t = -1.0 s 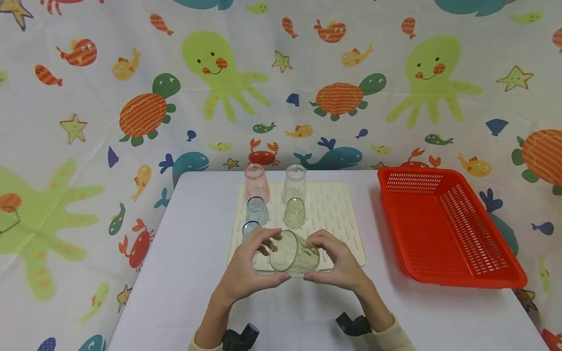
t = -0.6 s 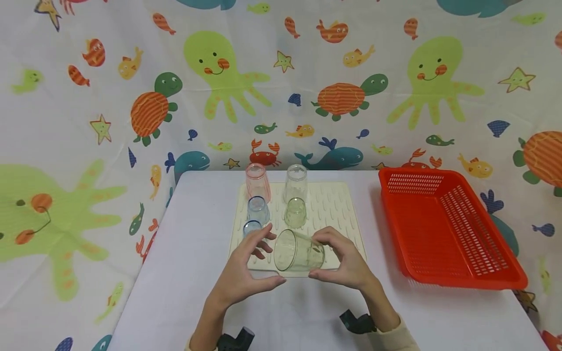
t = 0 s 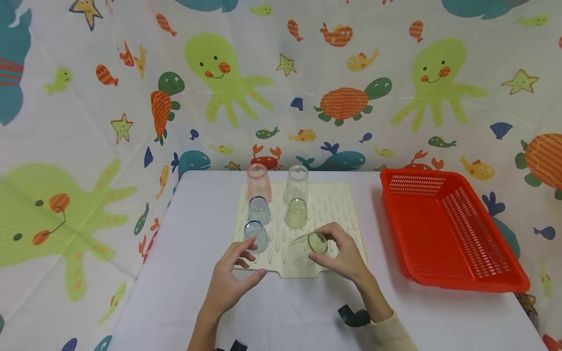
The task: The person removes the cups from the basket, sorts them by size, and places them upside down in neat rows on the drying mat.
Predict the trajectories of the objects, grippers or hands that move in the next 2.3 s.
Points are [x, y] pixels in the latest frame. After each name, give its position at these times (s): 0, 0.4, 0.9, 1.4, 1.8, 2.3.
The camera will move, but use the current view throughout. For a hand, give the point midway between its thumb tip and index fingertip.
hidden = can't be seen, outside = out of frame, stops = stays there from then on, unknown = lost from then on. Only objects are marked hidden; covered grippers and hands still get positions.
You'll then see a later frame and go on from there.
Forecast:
translucent green cup: [306, 249] [308, 243] [306, 241] [303, 239] [299, 238] hidden
left hand: [255, 255] [241, 260] [235, 260] stops
right hand: [308, 246] [309, 239] [304, 234] [297, 232] [293, 232] unknown

